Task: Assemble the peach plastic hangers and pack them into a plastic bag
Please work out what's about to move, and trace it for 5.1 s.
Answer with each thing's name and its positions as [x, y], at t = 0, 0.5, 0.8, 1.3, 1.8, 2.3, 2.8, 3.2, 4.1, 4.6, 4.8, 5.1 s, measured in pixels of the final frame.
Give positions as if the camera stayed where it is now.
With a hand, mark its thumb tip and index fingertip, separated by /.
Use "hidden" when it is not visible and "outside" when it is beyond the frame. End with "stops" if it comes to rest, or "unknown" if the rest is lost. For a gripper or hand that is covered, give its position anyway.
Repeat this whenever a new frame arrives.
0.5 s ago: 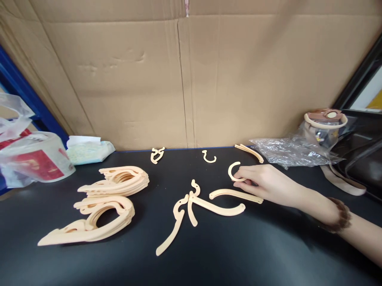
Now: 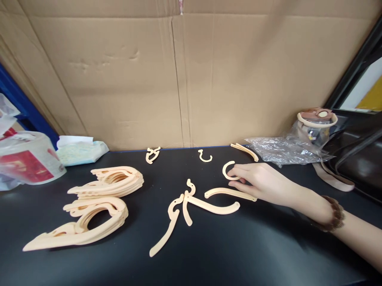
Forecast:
peach hanger hook: [227, 171] [227, 166] [231, 164] [228, 155] [227, 163] [220, 175] [219, 178] [218, 182] [192, 154] [191, 161] [198, 166] [208, 174]
peach curved hanger arm: [213, 208] [213, 208] [234, 210] [204, 197] [196, 206] [201, 206] [202, 211] [208, 211] [184, 190] [178, 205] [178, 216] [180, 225]
peach curved hanger arm: [231, 192] [231, 192] [231, 192] [231, 192] [231, 192] [231, 192] [231, 192] [231, 192] [222, 190] [220, 181] [220, 195] [226, 202]
right hand: [231, 182]/[233, 182] [235, 170]/[228, 177] [232, 166]/[229, 179] [222, 165]/[219, 167] [222, 172]/[219, 169] [219, 182]/[210, 173] [218, 185]/[210, 177] [214, 190]/[217, 188] [222, 190]/[223, 187] [221, 182]/[230, 195] [219, 201]/[225, 209] [222, 212]/[229, 217]

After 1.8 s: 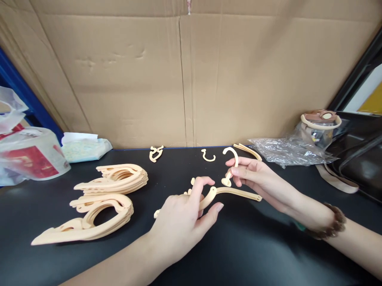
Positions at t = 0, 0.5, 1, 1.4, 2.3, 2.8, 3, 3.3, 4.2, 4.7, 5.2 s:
peach hanger hook: [234, 161] [226, 173] [225, 176] [225, 180] [198, 152] [197, 159] [204, 164] [214, 172] [216, 177] [207, 165] [224, 137]
peach curved hanger arm: [202, 203] [207, 204] [209, 208] [214, 208] [190, 188] [184, 203] [185, 213] [187, 222] [190, 222] [191, 209] [202, 167]
peach curved hanger arm: [238, 191] [238, 191] [238, 191] [238, 191] [227, 189] [226, 179] [226, 194] [233, 200] [234, 205] [223, 197] [232, 166]
left hand: [214, 203]/[213, 191] [214, 204]/[219, 200] [215, 207]/[212, 217] [219, 212]/[214, 217] [205, 172]/[206, 167] [201, 173]/[206, 175] [207, 179]/[217, 180] [213, 188]/[226, 192] [218, 200]/[219, 205] [213, 187]/[214, 185] [188, 175]/[185, 176]
right hand: [229, 171]/[225, 168] [226, 180]/[216, 171] [225, 183]/[216, 175] [222, 188]/[223, 186] [227, 188]/[228, 186] [227, 180]/[236, 194] [225, 199]/[230, 208] [229, 210]/[235, 215] [231, 218]/[237, 223] [224, 198]/[229, 208] [230, 166]/[233, 174]

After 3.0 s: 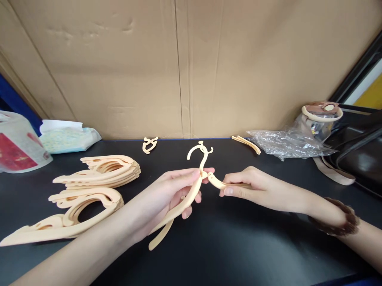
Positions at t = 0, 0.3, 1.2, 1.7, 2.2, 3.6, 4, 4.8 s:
peach hanger hook: [202, 155] [212, 164] [214, 169] [205, 157] [224, 126] [253, 146] stops
peach curved hanger arm: [180, 207] [183, 217] [186, 218] [187, 204] [199, 159] [221, 174] [219, 176] [219, 179]
peach curved hanger arm: [224, 187] [232, 193] [234, 199] [222, 190] [232, 157] [306, 196] stops
peach notched hanger end piece: [188, 182] [188, 182] [188, 182] [188, 182] [188, 182] [188, 179] [192, 183] [187, 167]
left hand: [205, 171]/[216, 172] [211, 181]/[225, 185] [217, 194]/[218, 199] [212, 180]/[213, 178] [184, 167]/[181, 168] [192, 181]/[195, 184] [191, 187]/[206, 176] [184, 172]/[192, 146]
right hand: [225, 192]/[229, 201] [228, 204]/[234, 209] [230, 213]/[236, 217] [223, 192]/[227, 202] [230, 157]/[232, 166] [222, 180]/[215, 178] stops

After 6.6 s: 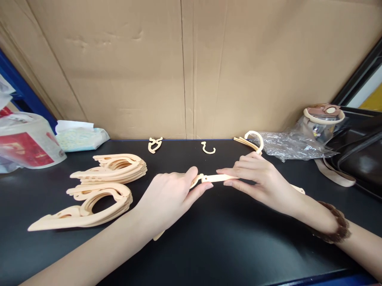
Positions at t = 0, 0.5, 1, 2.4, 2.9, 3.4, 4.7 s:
peach hanger hook: [257, 139] [252, 141] [244, 150] [243, 150] [220, 150] [218, 166] [188, 152]
peach curved hanger arm: [221, 178] [221, 185] [219, 184] [222, 178] [213, 175] [213, 181] [191, 171]
peach curved hanger arm: [297, 189] [292, 188] [290, 183] [246, 171] [256, 151] [255, 145] [196, 133]
peach notched hanger end piece: [196, 180] [199, 188] [197, 190] hidden [199, 167] [203, 178] [184, 169]
left hand: [208, 183]/[189, 189] [208, 189]/[193, 196] [204, 189]/[190, 194] [198, 181]/[213, 179] [190, 172]/[208, 156] [187, 175]/[212, 163] [185, 171]/[186, 150]
right hand: [227, 183]/[217, 174] [229, 188]/[215, 181] [225, 188]/[214, 181] [231, 170]/[233, 134] [235, 167]/[225, 164] [234, 172]/[222, 174] [196, 238]/[184, 208]

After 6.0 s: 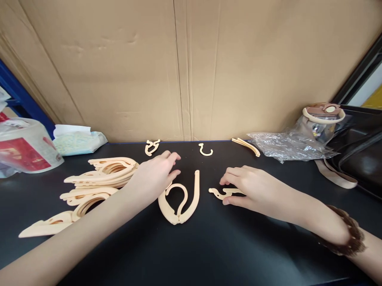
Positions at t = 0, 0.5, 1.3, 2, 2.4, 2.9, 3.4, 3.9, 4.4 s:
peach hanger hook: [181, 192] [168, 182] [172, 176] [174, 174] [176, 176] [181, 175] [184, 174] [182, 175] [191, 178]
peach curved hanger arm: [165, 207] [154, 190] [157, 184] [154, 184] [156, 184] [160, 182] [155, 189] [153, 189] [146, 227]
peach curved hanger arm: [195, 201] [204, 194] [211, 195] [218, 199] [219, 199] [223, 207] [180, 202] [224, 211] [244, 198]
peach notched hanger end piece: [168, 190] [163, 176] [162, 170] [157, 169] [161, 169] [164, 168] [153, 176] [152, 175] [152, 217]
peach notched hanger end piece: [230, 192] [237, 181] [237, 187] [232, 198] [234, 201] [238, 210] [248, 218] [252, 209] [262, 185]
left hand: [178, 168]/[179, 160] [211, 190]/[213, 192] [223, 193]/[226, 190] [221, 199]/[226, 200] [220, 200]/[225, 202] [224, 209]/[226, 212] [230, 221]/[233, 220] [230, 215]/[234, 209] [221, 214]/[238, 204]
right hand: [223, 199]/[223, 190] [233, 185]/[234, 190] [233, 194]/[238, 200] [231, 201]/[244, 211] [232, 206]/[250, 214] [240, 219]/[254, 224] [246, 235]/[262, 229] [241, 233]/[255, 224] [256, 196]/[261, 198]

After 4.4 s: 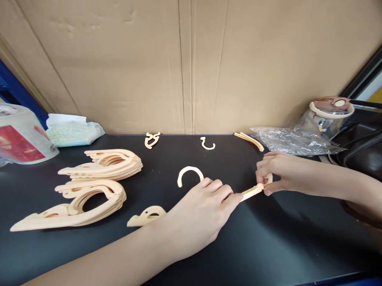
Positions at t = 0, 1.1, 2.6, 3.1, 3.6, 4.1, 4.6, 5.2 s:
peach curved hanger arm: [146, 221] [224, 204] [92, 215] stops
peach curved hanger arm: [248, 193] [244, 173] [106, 180] stops
peach notched hanger end piece: [152, 211] [210, 202] [53, 210] stops
peach notched hanger end piece: [268, 180] [236, 159] hidden hidden [79, 186] stops
peach hanger hook: [207, 145] [207, 145] [207, 145] [207, 145] [207, 145] [207, 143] [189, 172] [194, 168]
pair of peach hanger arms: [250, 140] [250, 140] [250, 140] [250, 140] [243, 135] [216, 142] [218, 191] [225, 196]
peach notched hanger end piece: [154, 141] [154, 141] [154, 141] [154, 141] [154, 137] [202, 153] [196, 198] [203, 205]
peach notched hanger end piece: [149, 139] [149, 139] [149, 139] [149, 139] [149, 133] [197, 138] [190, 139] [195, 147]
left hand: [224, 209]/[242, 199] [226, 216]/[235, 192] unknown
right hand: [260, 191]/[264, 193] [244, 160]/[240, 168] [228, 180]/[221, 181] [228, 180]/[221, 182] [239, 142]/[240, 139] [215, 152]/[210, 145] [227, 205]/[204, 186] [205, 161]/[200, 161]

